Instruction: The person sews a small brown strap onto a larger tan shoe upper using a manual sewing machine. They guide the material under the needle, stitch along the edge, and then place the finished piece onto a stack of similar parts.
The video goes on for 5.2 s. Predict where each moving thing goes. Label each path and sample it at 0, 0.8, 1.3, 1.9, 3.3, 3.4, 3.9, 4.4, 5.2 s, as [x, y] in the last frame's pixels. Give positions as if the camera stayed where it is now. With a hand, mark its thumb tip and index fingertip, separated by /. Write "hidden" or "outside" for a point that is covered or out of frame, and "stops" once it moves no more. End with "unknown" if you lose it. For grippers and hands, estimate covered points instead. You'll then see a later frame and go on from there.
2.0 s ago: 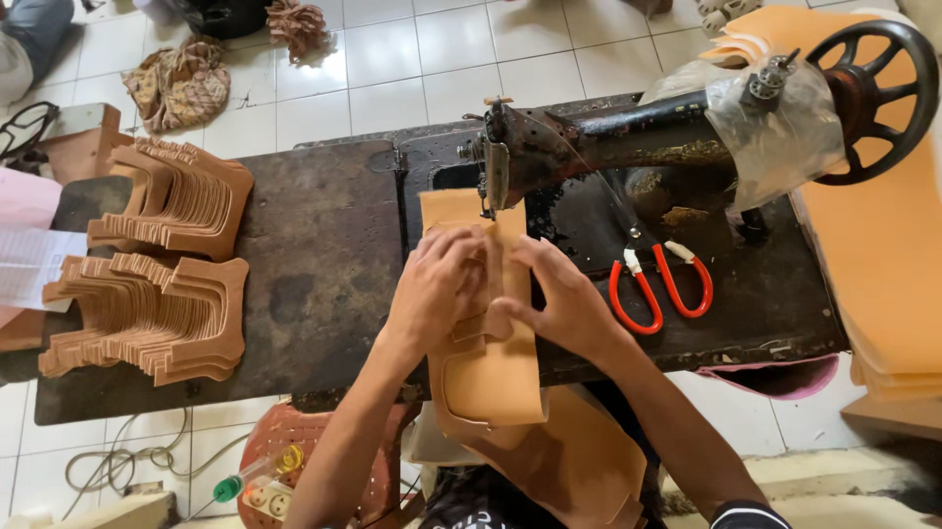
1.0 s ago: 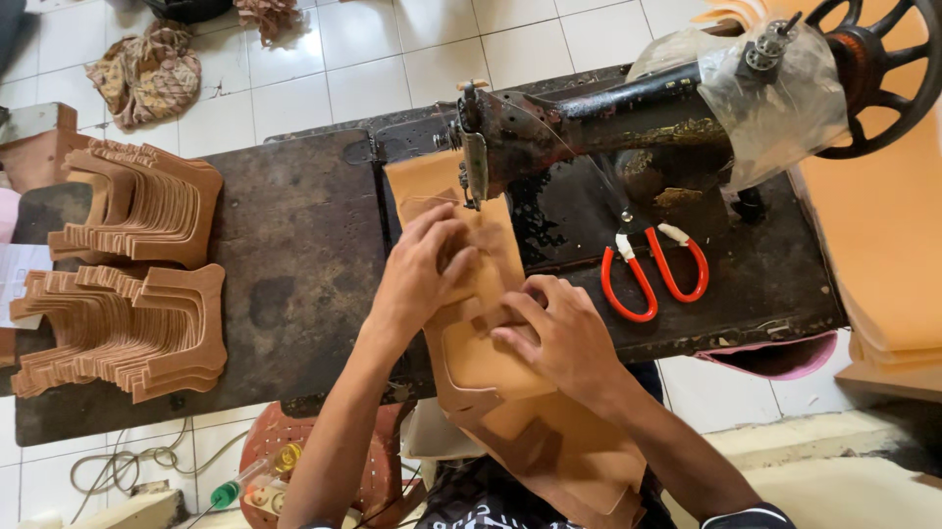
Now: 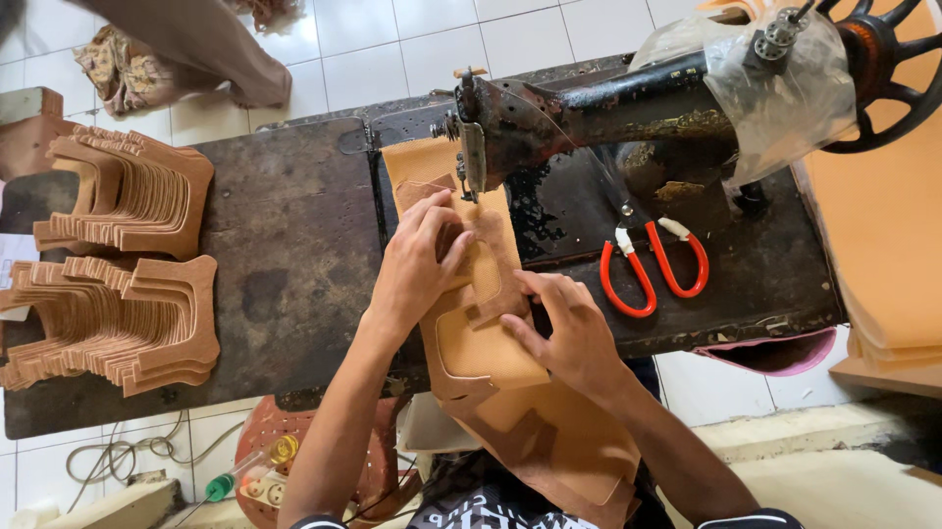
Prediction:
small brown U-shaped strap: [500, 260] [505, 256] [509, 257] [521, 240] [523, 239] [522, 239] [521, 239] [515, 236] [500, 229]
long tan shoe upper strip: [493, 356] [496, 349] [497, 347] [507, 327] [510, 327] [509, 327] [507, 325] [500, 325] [485, 322]
left hand: [468, 235]/[452, 219] [462, 232]/[458, 216] [475, 238]/[462, 218] [492, 228]/[482, 203] [485, 251]/[501, 205] [485, 254]/[501, 207] [481, 243]/[500, 203] [477, 239]/[492, 201] [461, 228]/[476, 192]
right hand: [506, 321]/[520, 273] [507, 313]/[520, 259] [511, 315]/[524, 259] [519, 298]/[530, 245] [522, 300]/[535, 242] [523, 299]/[536, 242] [521, 297]/[532, 246] [515, 295]/[526, 241] [496, 292]/[514, 231]

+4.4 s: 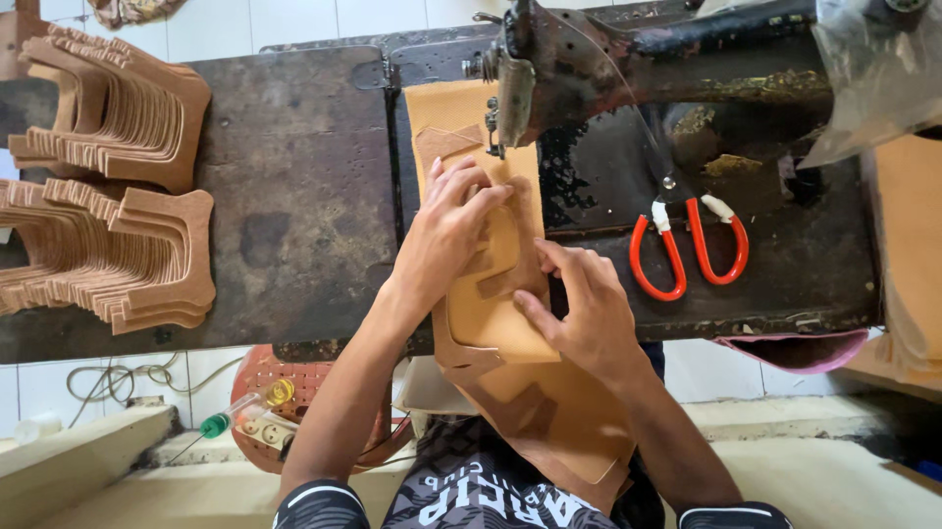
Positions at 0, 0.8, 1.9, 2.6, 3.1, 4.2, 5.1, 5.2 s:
small brown U-shaped strap: [527, 234] [511, 224] [525, 217] [530, 194] [514, 188] [537, 197] [561, 252] [565, 256]
long tan shoe upper strip: [497, 331] [482, 326] [499, 323] [506, 298] [486, 294] [508, 297] [529, 361] [533, 366]
left hand: [483, 229]/[505, 190] [467, 215]/[489, 178] [480, 212]/[501, 175] [494, 165]/[501, 137] [501, 155]/[487, 124] [538, 160]/[519, 131] [561, 207]/[540, 175] [563, 212]/[547, 180]
right hand: [518, 299]/[539, 242] [498, 295]/[527, 230] [517, 294]/[544, 227] [529, 269]/[548, 214] [512, 265]/[533, 211] [531, 254]/[550, 198] [551, 313]/[574, 254] [557, 317]/[578, 255]

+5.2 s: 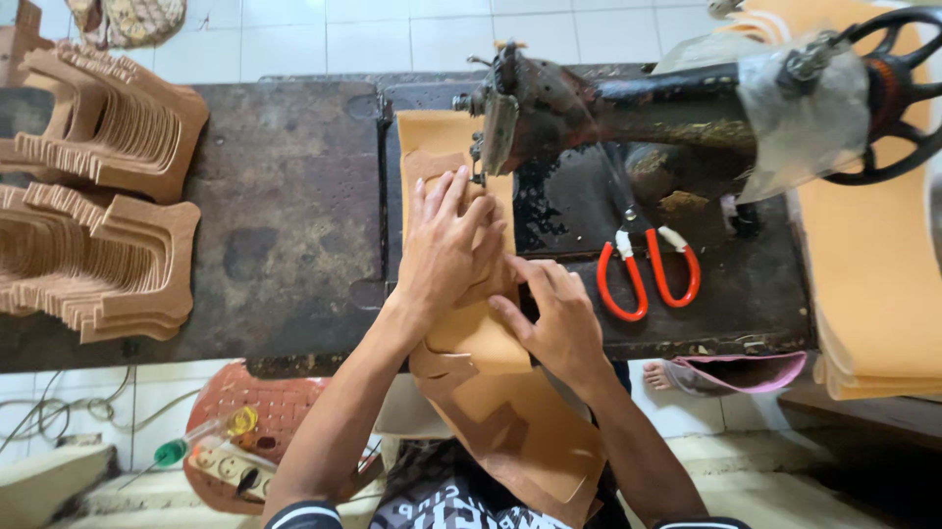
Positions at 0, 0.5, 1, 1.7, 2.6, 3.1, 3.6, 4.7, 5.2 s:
small brown U-shaped strap: [502, 257] [528, 266] [539, 270] [562, 344] [569, 358] [555, 366] [553, 347] stops
long tan shoe upper strip: [477, 339] [503, 353] [513, 359] [538, 434] [543, 447] [523, 457] [520, 433] stops
left hand: [501, 225]/[489, 202] [524, 230]/[513, 202] [534, 233]/[523, 205] [557, 298]/[547, 265] [571, 310]/[558, 278] [559, 320]/[544, 286] [561, 306]/[546, 275] [551, 305]/[536, 274] [546, 301]/[536, 271]
right hand: [495, 302]/[511, 257] [521, 315]/[536, 267] [530, 319]/[547, 270] [560, 402]/[580, 347] [566, 415]/[586, 360] [547, 415]/[568, 360] [550, 396]/[569, 345] stops

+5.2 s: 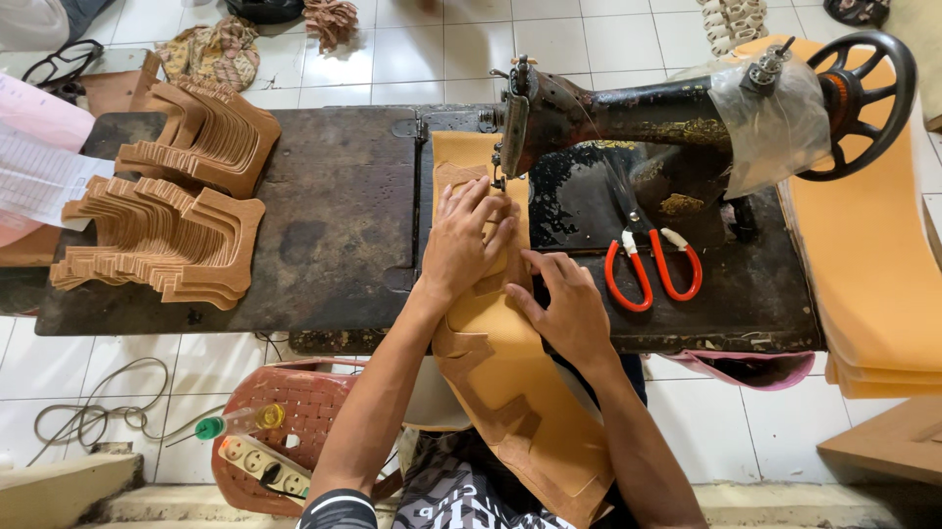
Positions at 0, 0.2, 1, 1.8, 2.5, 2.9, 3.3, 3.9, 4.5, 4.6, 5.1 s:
small brown U-shaped strap: [514, 254] [514, 253] [507, 195] [505, 176] [503, 180] [501, 181] [501, 183] [501, 184] [507, 188] stops
long tan shoe upper strip: [492, 323] [491, 321] [483, 264] [486, 241] [484, 245] [483, 246] [483, 247] [482, 249] [485, 252] stops
left hand: [511, 222]/[503, 201] [511, 221]/[502, 201] [502, 174]/[494, 159] [501, 159]/[494, 142] [499, 162]/[493, 146] [497, 162]/[490, 147] [498, 163]/[490, 148] [494, 167]/[489, 148] [479, 163]/[481, 151] [478, 164]/[480, 150] [477, 165]/[487, 157]
right hand: [508, 288]/[525, 252] [508, 288]/[525, 251] [497, 221]/[513, 181] [500, 203]/[514, 170] [499, 203]/[512, 171] [497, 205]/[510, 173] [497, 205]/[510, 173] [496, 208]/[511, 174] [495, 223]/[510, 175] [497, 219]/[514, 175] [517, 205]/[518, 177]

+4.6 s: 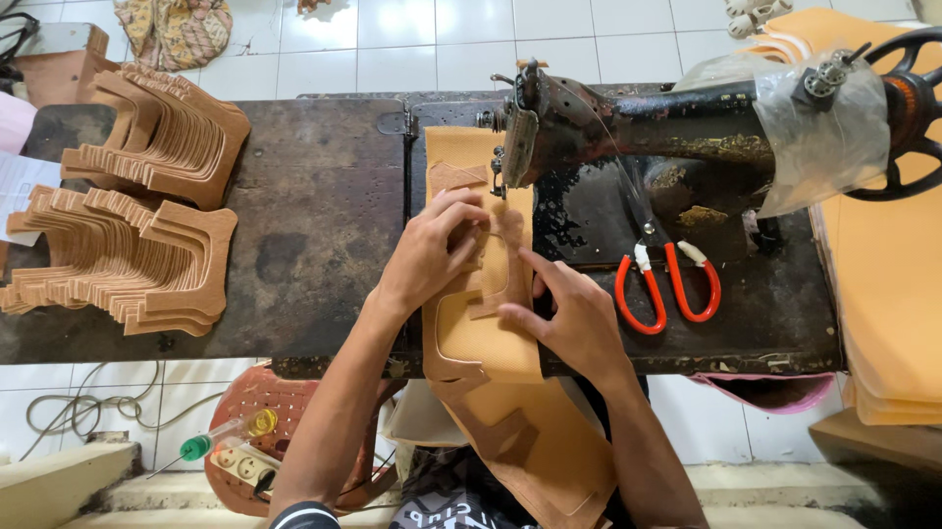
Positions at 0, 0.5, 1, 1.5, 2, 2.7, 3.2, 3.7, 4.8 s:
small brown U-shaped strap: [515, 264] [517, 265] [518, 263] [520, 262] [519, 235] [522, 208] [508, 205] [470, 180] [483, 177]
long tan shoe upper strip: [489, 345] [494, 345] [495, 345] [503, 342] [506, 322] [500, 301] [479, 288] [442, 250] [452, 237]
black spoked sewing machine handwheel: [908, 113] [908, 113] [908, 113] [908, 113] [908, 113] [912, 88] [903, 82] stops
left hand: [479, 231]/[482, 215] [478, 233]/[490, 223] [477, 255]/[491, 222] [516, 254]/[512, 224] [533, 233]/[515, 202] [528, 206]/[518, 176] [517, 206]/[513, 174] [471, 193]/[475, 175] [486, 187]/[491, 172]
right hand: [502, 309]/[523, 250] [526, 287]/[528, 251] [526, 286]/[528, 251] [534, 284]/[532, 250] [850, 154]/[855, 137] outside/[905, 69] [829, 110]/[817, 123] [552, 105]/[541, 72] [560, 134]/[553, 121]

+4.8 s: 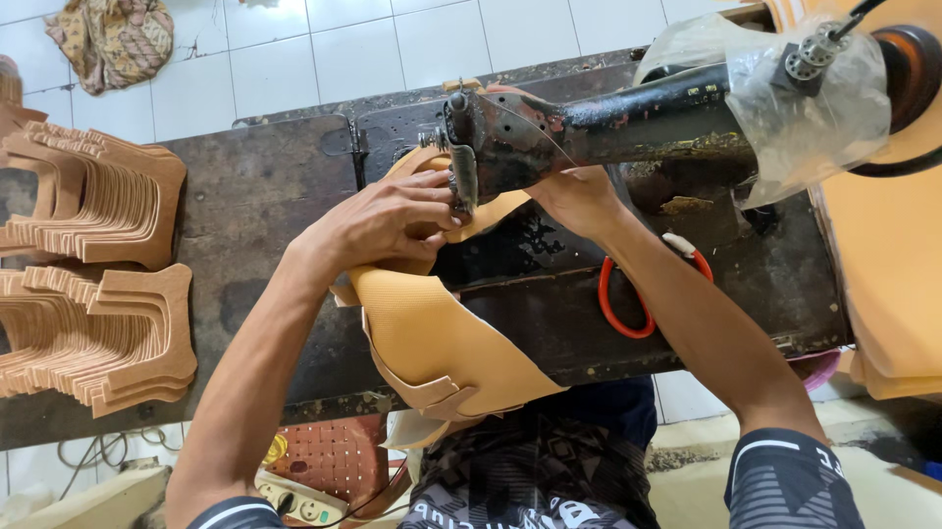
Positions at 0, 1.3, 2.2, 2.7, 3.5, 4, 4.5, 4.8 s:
small brown U-shaped strap: [437, 238] [470, 261] [495, 268] [488, 270] [481, 275] [485, 258] [488, 239] [485, 234]
long tan shoe upper strip: [412, 312] [446, 370] [484, 355] [490, 371] [478, 377] [486, 359] [484, 335] [476, 332]
left hand: [443, 248]/[446, 230] [462, 258]/[465, 231] [491, 291]/[480, 237] [495, 319]/[481, 259] [489, 332]/[486, 279] [485, 295]/[474, 255] [485, 275]/[474, 236] [481, 269]/[463, 235]
right hand: [519, 176]/[509, 162] [492, 391]/[503, 345] [513, 268]/[499, 238] [507, 272]/[496, 250] [513, 397]/[518, 378] [508, 253]/[492, 230] [512, 244]/[494, 224] [512, 246]/[495, 225]

